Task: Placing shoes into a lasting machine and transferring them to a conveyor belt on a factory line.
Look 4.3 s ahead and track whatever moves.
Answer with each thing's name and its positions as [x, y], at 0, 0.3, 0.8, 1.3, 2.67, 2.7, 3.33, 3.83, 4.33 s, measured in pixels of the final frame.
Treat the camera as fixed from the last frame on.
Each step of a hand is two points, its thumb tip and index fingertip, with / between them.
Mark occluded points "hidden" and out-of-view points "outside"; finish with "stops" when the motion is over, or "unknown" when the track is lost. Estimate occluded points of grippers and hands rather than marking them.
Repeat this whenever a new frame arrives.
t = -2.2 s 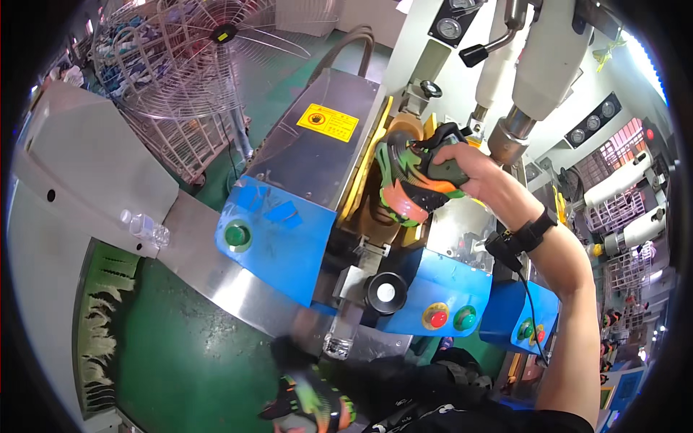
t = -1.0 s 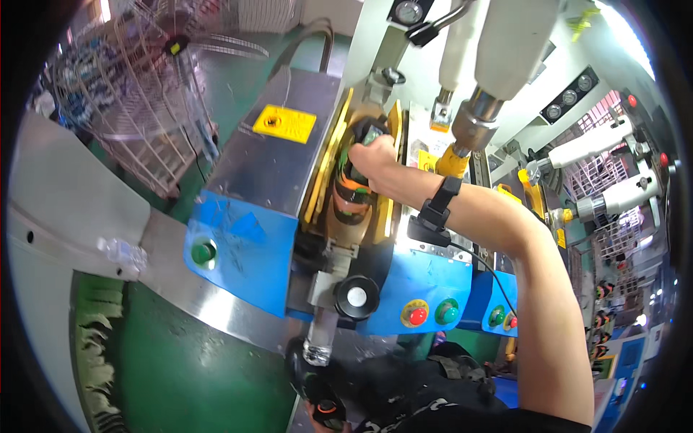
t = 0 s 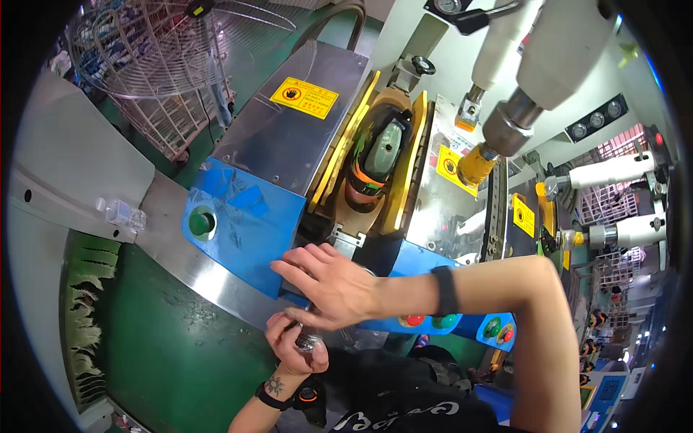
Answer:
black, green and orange sneaker: [310, 390] [310, 390] [310, 390] [323, 395] outside stops
black, green and orange sneaker: hidden hidden hidden hidden hidden hidden [102, 364] [314, 410] [470, 419]
left hand: [320, 343]/[296, 325] [323, 330]/[300, 312] [305, 394]/[254, 380] [317, 407]/[298, 393] [192, 416]/[179, 415] [192, 415]/[179, 414] [194, 418]/[180, 418] outside/[183, 415] outside/[442, 408]
right hand: [298, 303]/[284, 259] [298, 296]/[286, 258] [429, 338]/[443, 304] [429, 392]/[422, 377] [108, 340]/[99, 334] [100, 331]/[91, 324] [111, 363]/[101, 354] [347, 422]/[349, 404] [473, 430]/[479, 406]

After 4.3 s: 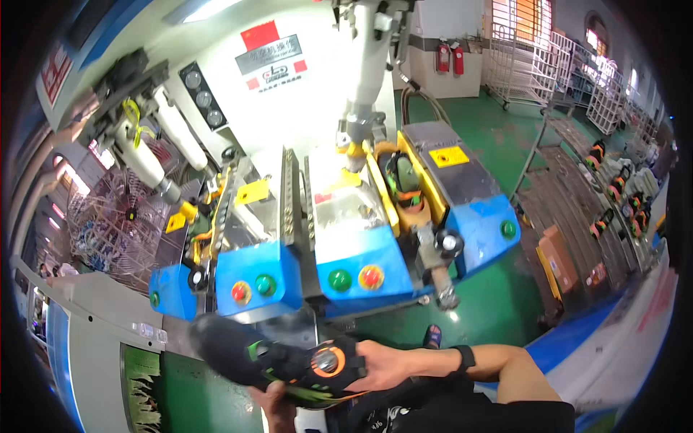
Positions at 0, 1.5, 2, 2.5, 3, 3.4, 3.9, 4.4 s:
black, green and orange sneaker: [403, 180] [334, 366] [325, 395] [315, 382] outside outside outside outside
black, green and orange sneaker: [279, 359] [410, 181] [399, 183] [397, 177] [397, 177] hidden hidden hidden
left hand: [281, 381]/[263, 353] [337, 388]/[313, 368] [316, 413]/[308, 408] [300, 408]/[298, 401] outside outside outside outside
right hand: [347, 388]/[326, 354] [409, 172]/[411, 168] [396, 177]/[406, 169] [309, 297]/[303, 270] [322, 419]/[311, 413] [329, 419]/[310, 393] outside/[292, 425] outside

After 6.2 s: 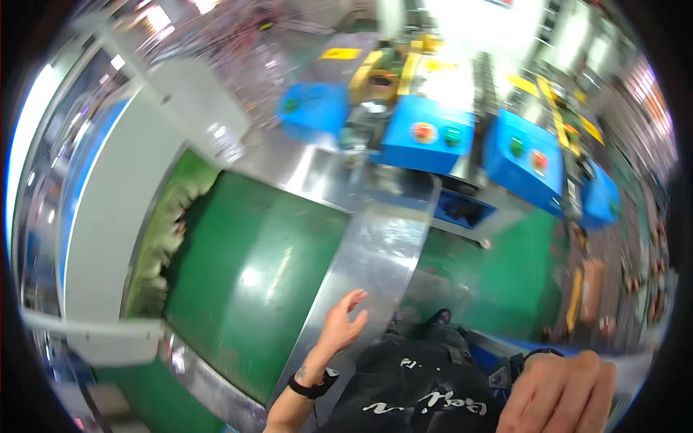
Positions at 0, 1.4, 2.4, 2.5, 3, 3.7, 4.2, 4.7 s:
black, green and orange sneaker: hidden [374, 65] [304, 369] [305, 364] [303, 372] stops
black, green and orange sneaker: hidden hidden hidden hidden hidden [199, 255] [348, 248] [478, 187]
left hand: [364, 315]/[359, 293] [380, 65]/[382, 59] [327, 376]/[310, 379] [335, 374]/[316, 378] [254, 342]/[236, 340] [254, 345]/[239, 342] [251, 319]/[242, 301] [468, 211]/[461, 182]
right hand: outside [489, 182]/[488, 183] [421, 266]/[415, 264] [391, 285]/[385, 282] [225, 298]/[218, 297] [207, 251]/[213, 236] [380, 250]/[401, 239] [528, 236]/[515, 199]

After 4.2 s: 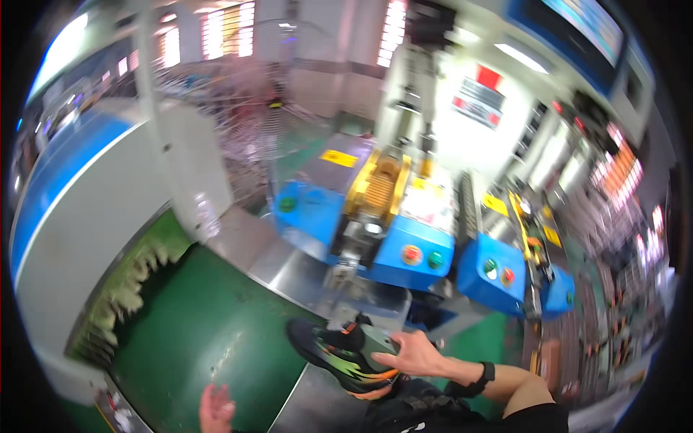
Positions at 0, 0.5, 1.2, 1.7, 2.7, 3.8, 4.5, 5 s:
black, green and orange sneaker: hidden [560, 235] [531, 235] [563, 232] [382, 351] hidden [504, 311] [504, 311]
black, green and orange sneaker: [346, 355] [473, 308] [576, 290] [566, 279] [520, 242] [539, 228] stops
left hand: [230, 406]/[217, 385] [462, 327]/[454, 302] [520, 241]/[509, 235] [530, 254]/[522, 247] [356, 382]/[344, 389] [451, 255]/[445, 231] [568, 117]/[565, 116] [593, 102]/[591, 102]
right hand: [376, 358]/[391, 348] [508, 342]/[497, 313] [580, 327]/[576, 317] [577, 303]/[570, 293] [519, 239]/[522, 238] [563, 189]/[565, 181] [552, 182]/[551, 183] [549, 163]/[547, 171]

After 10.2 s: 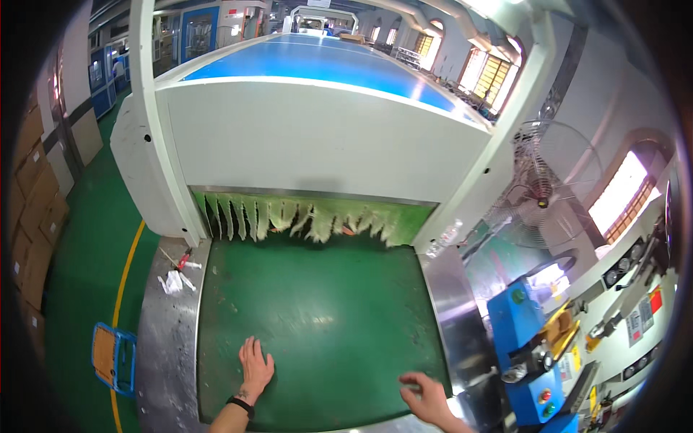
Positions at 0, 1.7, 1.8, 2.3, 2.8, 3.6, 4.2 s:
black, green and orange sneaker: hidden [369, 288] [368, 306] [441, 420] outside [565, 355] [558, 329]
left hand: [271, 357]/[262, 342] [266, 361]/[256, 346] [266, 360]/[256, 347] [404, 425]/[382, 399] outside/[516, 428] [453, 416]/[452, 406] [440, 418]/[440, 412]
right hand: [402, 392]/[402, 378] [387, 290]/[390, 291] [385, 313]/[388, 311] outside outside [575, 373]/[572, 369] [570, 321]/[568, 320]

